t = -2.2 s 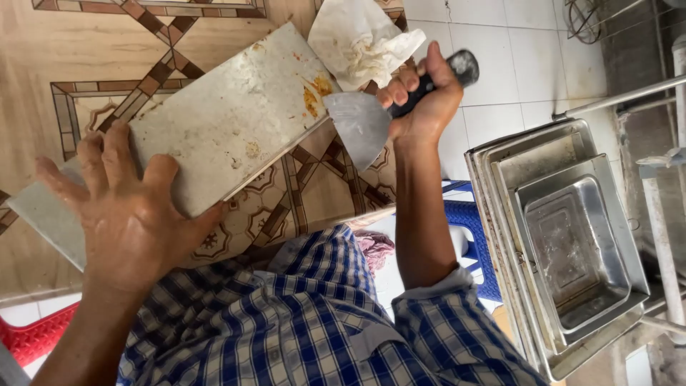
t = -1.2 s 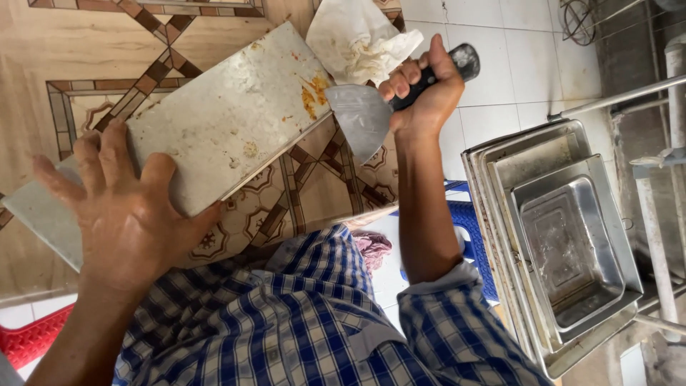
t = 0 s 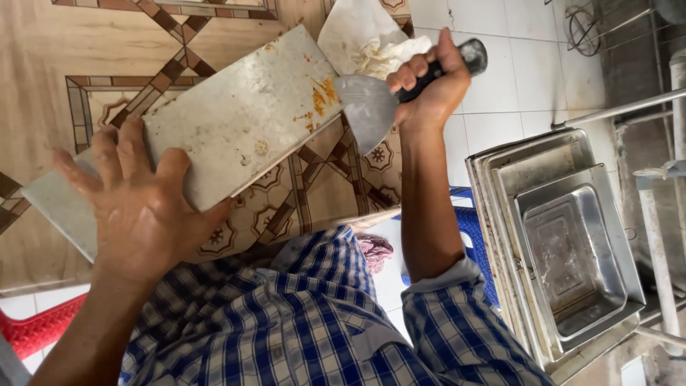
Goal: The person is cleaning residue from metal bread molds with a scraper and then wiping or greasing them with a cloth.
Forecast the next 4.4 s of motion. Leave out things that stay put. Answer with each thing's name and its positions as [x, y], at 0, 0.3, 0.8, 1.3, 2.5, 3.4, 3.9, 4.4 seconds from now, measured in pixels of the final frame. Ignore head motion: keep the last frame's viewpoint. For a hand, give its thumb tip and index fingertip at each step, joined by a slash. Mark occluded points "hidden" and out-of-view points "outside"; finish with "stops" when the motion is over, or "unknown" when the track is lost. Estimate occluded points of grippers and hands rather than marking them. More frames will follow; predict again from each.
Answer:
black-handled metal scraper: [397, 96] [387, 98] [387, 102] [390, 106] [325, 177] [326, 173] [329, 151] [347, 137]
left hand: [237, 209]/[175, 174] [236, 211]/[177, 172] [234, 208]/[182, 172] [236, 206]/[181, 170] [240, 202]/[177, 150] [237, 203]/[187, 131] stops
right hand: [444, 35]/[434, 62] [431, 35]/[423, 61] [428, 40]/[421, 65] [433, 40]/[425, 66] [287, 186]/[298, 193] [293, 203]/[302, 195] [300, 189]/[305, 181] [326, 169]/[323, 156]

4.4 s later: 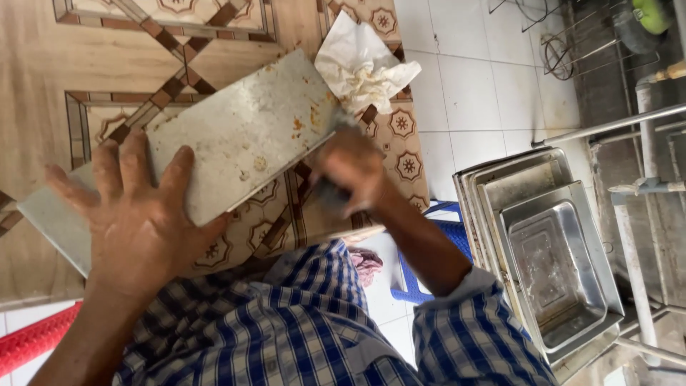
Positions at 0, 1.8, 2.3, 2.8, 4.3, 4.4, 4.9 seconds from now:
long rectangular metal bread mold: [195, 160] [193, 157] [198, 160] [199, 159] [159, 141] [156, 139] [237, 151]
black-handled metal scraper: [341, 161] [339, 142] [355, 131] [354, 103] [383, 134] [386, 135] [404, 114]
left hand: [233, 223]/[186, 150] [234, 221]/[186, 150] [235, 224]/[189, 151] [236, 224]/[190, 153] [260, 219]/[258, 111] [270, 218]/[285, 112] [261, 247]/[316, 100]
right hand: [321, 192]/[317, 179] [350, 163]/[330, 155] [347, 184]/[322, 150] [330, 119]/[333, 109] [418, 87]/[408, 98] [426, 89]/[415, 101] [480, 62]/[451, 78]

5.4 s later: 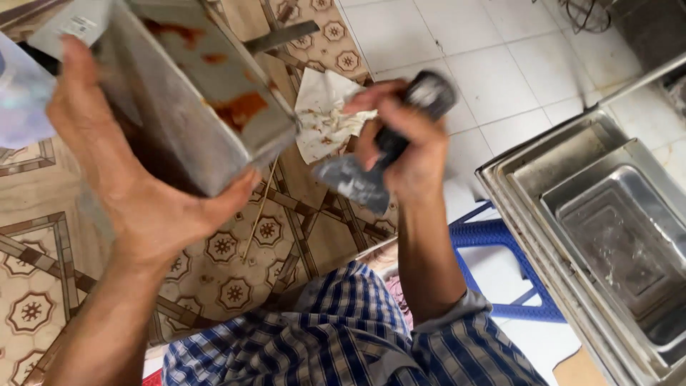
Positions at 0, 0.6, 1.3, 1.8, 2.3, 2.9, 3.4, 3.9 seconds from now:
long rectangular metal bread mold: [171, 107] [130, 160] [89, 145] [93, 172] [99, 209] [83, 216] [100, 214] [119, 203]
black-handled metal scraper: [377, 155] [301, 150] [330, 160] [317, 220] [273, 266] [231, 204] [246, 189] [332, 210]
left hand: [261, 161]/[74, 68] [169, 201]/outside outside unknown
right hand: [380, 108]/[370, 104] [278, 138]/[266, 152] [471, 60]/[357, 92] [397, 158]/[353, 175] [411, 194]/[363, 227] [290, 112]/[270, 145] [304, 97]/[277, 133] [499, 113]/[424, 170]

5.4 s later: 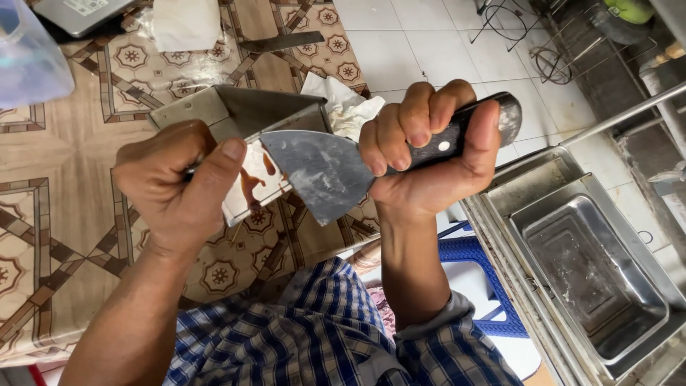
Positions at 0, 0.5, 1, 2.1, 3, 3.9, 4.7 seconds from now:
long rectangular metal bread mold: [241, 134] [249, 147] hidden [232, 119] [242, 132] [230, 134] [227, 132]
black-handled metal scraper: [375, 161] [390, 161] [393, 172] [350, 160] [378, 171] [374, 151] [374, 161]
left hand: [229, 142]/[208, 192] [209, 131]/[190, 180] unknown
right hand: [495, 107]/[445, 130] [502, 101]/[454, 125] [477, 139]/[438, 148] [433, 115]/[399, 132] [401, 142]/[395, 151] [402, 136]/[388, 141] [410, 147]/[399, 149]

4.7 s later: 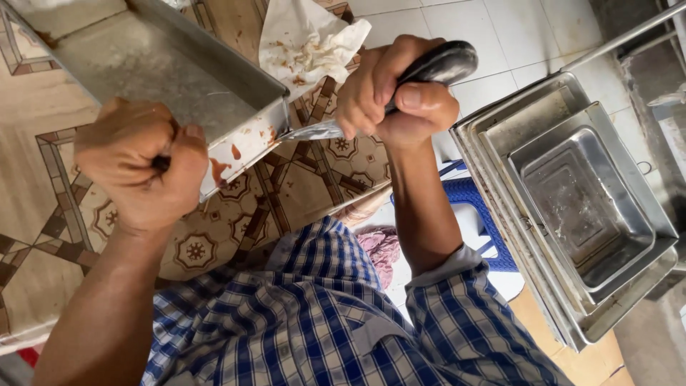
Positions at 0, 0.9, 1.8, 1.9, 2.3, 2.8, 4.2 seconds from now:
long rectangular metal bread mold: [166, 80] [153, 76] [150, 68] [150, 68] [151, 65] [142, 69] [139, 57]
black-handled metal scraper: [362, 113] [309, 116] [280, 128] [297, 116] [273, 141] [334, 114] [288, 117]
left hand: [174, 120]/[168, 168] [164, 108]/[160, 158] [145, 98]/[150, 160] [142, 97]/[150, 160] [114, 99]/[151, 151] [72, 108]/[137, 152] [144, 117]/[157, 160]
right hand: [409, 92]/[394, 94] [370, 98]/[355, 102] [356, 95]/[342, 102] [366, 77]/[351, 89] [355, 96]/[340, 108] [422, 87]/[398, 93] [277, 92]/[276, 75]

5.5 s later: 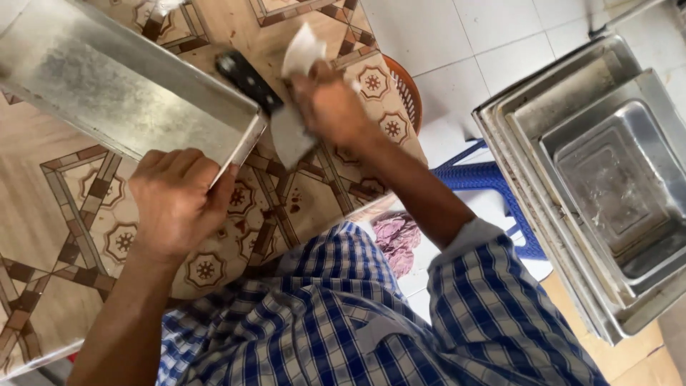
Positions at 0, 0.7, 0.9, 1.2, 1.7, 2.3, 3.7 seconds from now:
long rectangular metal bread mold: [123, 91] [261, 123] [278, 127] [270, 104] [225, 154] [199, 127] [137, 90]
crumpled white cloth: [308, 59] [438, 147] [439, 133] [416, 190] [371, 180] [358, 191] [310, 175]
left hand: [228, 162]/[212, 190] [342, 195]/[335, 181] [350, 188]/[364, 149] [331, 153]/[330, 107] [308, 199]/[273, 149] [266, 139]/[263, 135] [228, 103]/[243, 103]
right hand: [296, 123]/[295, 95] [414, 147]/[421, 133] [370, 150]/[372, 135] [343, 180]/[345, 164] [309, 159]/[306, 151] [297, 163]/[305, 163] [296, 153]/[292, 146]

